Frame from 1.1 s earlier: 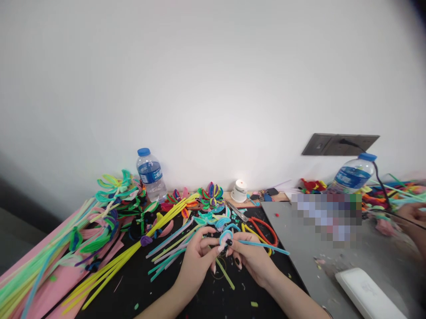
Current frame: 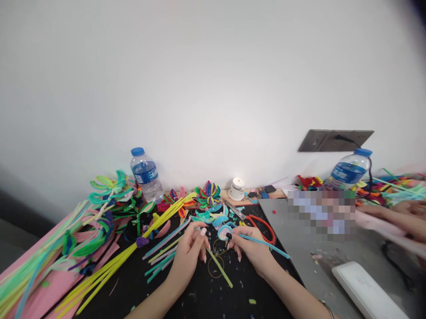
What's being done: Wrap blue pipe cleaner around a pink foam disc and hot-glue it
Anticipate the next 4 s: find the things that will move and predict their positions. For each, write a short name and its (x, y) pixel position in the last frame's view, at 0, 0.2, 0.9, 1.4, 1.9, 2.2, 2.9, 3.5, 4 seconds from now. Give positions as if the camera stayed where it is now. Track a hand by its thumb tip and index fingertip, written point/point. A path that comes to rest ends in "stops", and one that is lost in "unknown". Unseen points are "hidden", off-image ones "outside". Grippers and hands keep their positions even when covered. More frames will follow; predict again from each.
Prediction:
pink foam disc with blue pipe cleaner attached: (225, 232) (225, 233) (224, 234) (224, 234) (224, 234) (224, 234) (223, 234) (223, 235) (218, 252)
left hand: (205, 230)/(206, 228) (205, 231)/(205, 227) (205, 230)/(207, 230) (199, 247)/(200, 256) (198, 249)/(202, 257) (198, 233)/(208, 230) (207, 231)/(202, 231) (210, 235)/(210, 225) (219, 248)/(226, 242)
right hand: (228, 234)/(229, 246) (228, 235)/(230, 247) (227, 236)/(229, 248) (227, 236)/(229, 247) (227, 236)/(229, 248) (227, 236)/(229, 247) (227, 235)/(229, 248) (227, 237)/(229, 248) (225, 251)/(227, 260)

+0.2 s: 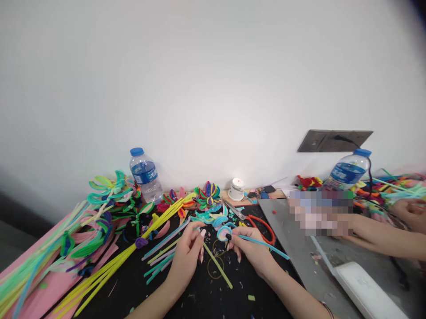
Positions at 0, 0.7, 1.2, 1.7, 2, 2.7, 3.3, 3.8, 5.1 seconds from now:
pink foam disc with blue pipe cleaner attached: (224, 233) (224, 234) (224, 235) (223, 234) (223, 234) (223, 234) (222, 236) (218, 252) (219, 255)
left hand: (205, 231)/(205, 227) (205, 231)/(207, 230) (199, 248)/(199, 257) (198, 249)/(201, 258) (197, 233)/(208, 230) (207, 231)/(202, 232) (210, 235)/(210, 226) (218, 249)/(226, 243) (220, 250)/(217, 243)
right hand: (228, 236)/(229, 247) (227, 236)/(229, 248) (227, 236)/(229, 248) (227, 236)/(229, 248) (227, 236)/(229, 247) (227, 236)/(229, 249) (226, 237)/(229, 249) (225, 252)/(226, 260) (229, 236)/(238, 258)

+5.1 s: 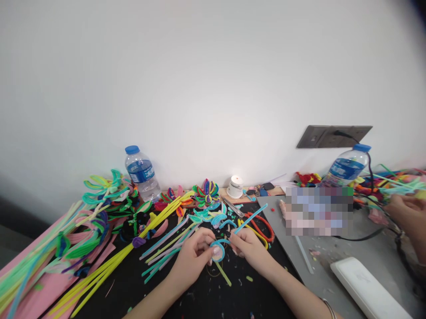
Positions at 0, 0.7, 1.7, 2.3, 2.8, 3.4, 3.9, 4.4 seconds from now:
pink foam disc with blue pipe cleaner attached: (217, 253) (219, 256) (223, 268) (215, 246) (212, 240) (212, 240) (215, 245) (216, 246)
pink hot glue gun: (294, 220) (294, 220) (294, 220) (294, 220) (282, 214) (270, 208) (247, 233) (247, 231)
left hand: (219, 248)/(215, 241) (218, 252)/(216, 245) (225, 262)/(222, 262) (216, 240)/(212, 238) (212, 235)/(208, 233) (212, 235)/(208, 230) (215, 240)/(210, 237) (215, 241)/(210, 237)
right hand: (228, 233)/(237, 255) (229, 231)/(238, 253) (228, 233)/(239, 254) (266, 209)/(261, 204) unknown

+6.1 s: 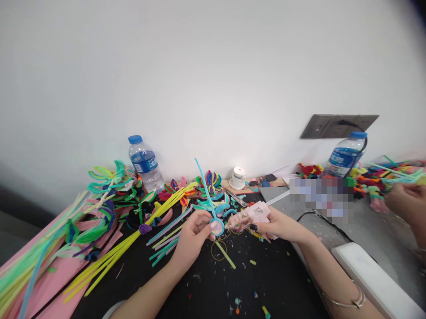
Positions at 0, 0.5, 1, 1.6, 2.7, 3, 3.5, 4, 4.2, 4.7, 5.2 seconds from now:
pink foam disc with blue pipe cleaner attached: (216, 227) (213, 224) (217, 227) (228, 250) (216, 227) (216, 227) (216, 226) (218, 226) (220, 226) (223, 228) (223, 228)
pink hot glue gun: (255, 215) (260, 197) (271, 195) (274, 200) stops
left hand: (216, 222)/(212, 219) (213, 219)/(209, 216) (216, 222)/(212, 219) (231, 245)/(228, 244) (216, 222)/(213, 216) (215, 222)/(212, 216) (215, 222)/(212, 216) (217, 224)/(213, 216) (219, 224)/(214, 217) (222, 228)/(216, 219) (222, 229)/(217, 220)
right hand: (252, 226)/(246, 224) (263, 203)/(260, 196) (279, 203)/(279, 197) (235, 223)/(236, 222) (235, 224)/(239, 231) (232, 227)/(236, 234) (229, 231)/(233, 238) stops

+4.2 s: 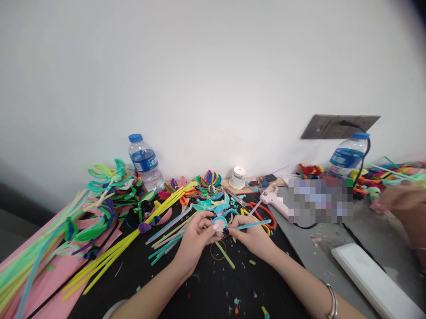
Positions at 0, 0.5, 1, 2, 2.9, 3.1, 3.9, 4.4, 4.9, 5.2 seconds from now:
pink foam disc with blue pipe cleaner attached: (220, 225) (223, 227) (223, 227) (223, 228) (220, 233) stops
left hand: (219, 223)/(214, 216) (222, 227)/(216, 219) (222, 229)/(217, 220) (222, 231)/(217, 220) (221, 230)/(218, 220) (221, 230)/(218, 220) (221, 228)/(218, 222) (221, 227)/(218, 223) (225, 232)/(219, 222) (222, 230)/(220, 226)

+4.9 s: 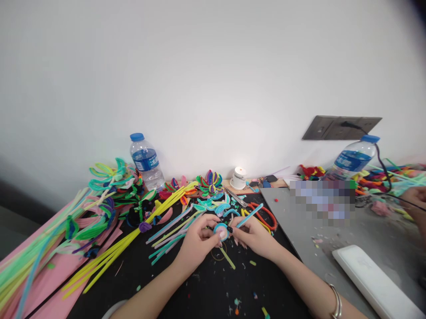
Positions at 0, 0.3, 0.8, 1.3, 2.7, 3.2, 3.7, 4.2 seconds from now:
pink foam disc with blue pipe cleaner attached: (221, 232) (221, 235) (225, 242) (224, 236) (223, 231) stops
left hand: (225, 232)/(220, 222) (223, 230)/(221, 226) (228, 239)/(226, 235) (225, 234)/(224, 227) (207, 216)/(210, 211) (213, 219)/(207, 209) (201, 210)/(204, 221) (202, 211)/(200, 227)
right hand: (230, 229)/(234, 237) (230, 231)/(233, 238) (233, 221)/(245, 237) (231, 224)/(234, 235) (229, 228)/(232, 241) stops

